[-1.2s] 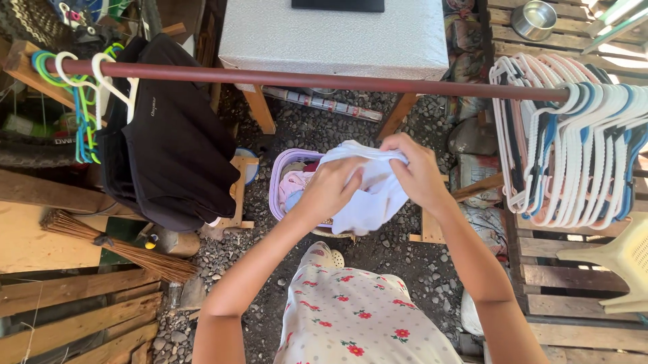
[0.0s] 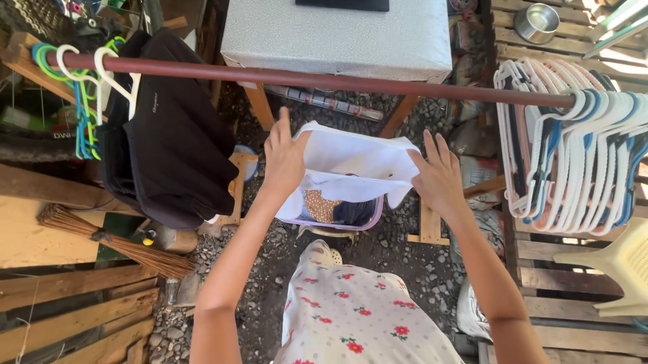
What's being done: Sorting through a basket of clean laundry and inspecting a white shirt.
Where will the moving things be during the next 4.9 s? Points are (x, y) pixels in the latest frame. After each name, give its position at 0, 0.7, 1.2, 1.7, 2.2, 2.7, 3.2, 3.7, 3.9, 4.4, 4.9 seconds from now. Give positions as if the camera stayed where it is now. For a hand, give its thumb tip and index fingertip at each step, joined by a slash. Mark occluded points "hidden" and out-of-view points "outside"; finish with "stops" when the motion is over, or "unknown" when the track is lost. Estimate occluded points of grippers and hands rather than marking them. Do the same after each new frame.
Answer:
white shirt with blue lettering: (349, 172) (358, 188) (361, 187) (413, 163) (483, 186) (344, 164) (371, 199) (384, 189) (374, 177) (376, 182) (376, 185)
left hand: (293, 150)/(306, 135) (327, 164)/(345, 158) (381, 202)/(358, 145) (393, 197)/(377, 166) (378, 190)/(380, 170) (341, 160)/(349, 138) (399, 232)/(411, 203) (337, 153)/(349, 152) (343, 155)/(342, 135) (373, 166)/(388, 150) (371, 158)/(377, 165)
right hand: (420, 177)/(412, 152) (374, 187)/(397, 150) (366, 168)/(362, 168) (430, 153)/(428, 139) (584, 186)/(584, 168) (409, 203)/(406, 201) (409, 172)/(381, 178) (429, 173)/(412, 166) (436, 173)/(423, 163) (364, 224)/(379, 175) (355, 220)/(374, 177)

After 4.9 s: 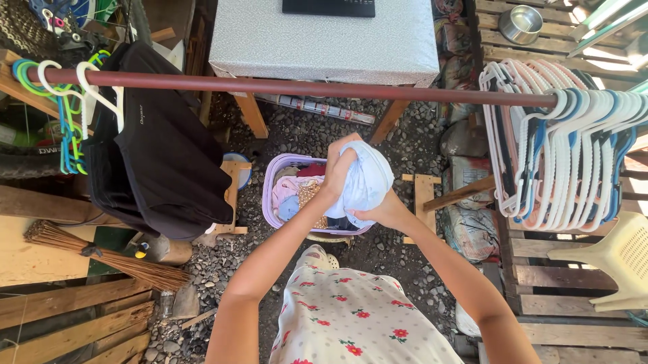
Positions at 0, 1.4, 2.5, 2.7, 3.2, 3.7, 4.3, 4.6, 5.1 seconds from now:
white shirt with blue lettering: (364, 180) (304, 160) (368, 168) (361, 180) (373, 184) (348, 169) (331, 173) (340, 180) (356, 192)
left hand: (358, 153)/(364, 159) (251, 115)/(256, 102) (318, 205)/(321, 194) (327, 166)/(320, 127) (347, 162)/(360, 153) (302, 139)/(289, 158) (348, 169)/(353, 150) (327, 169)/(339, 163) (309, 176)/(316, 174)
right hand: (345, 216)/(364, 172) (379, 201)/(373, 196) (422, 112)/(417, 114) (375, 134)/(370, 140) (391, 134)/(390, 134) (408, 123)/(409, 134) (351, 162)/(347, 121) (367, 158)/(360, 151) (426, 146)/(407, 151)

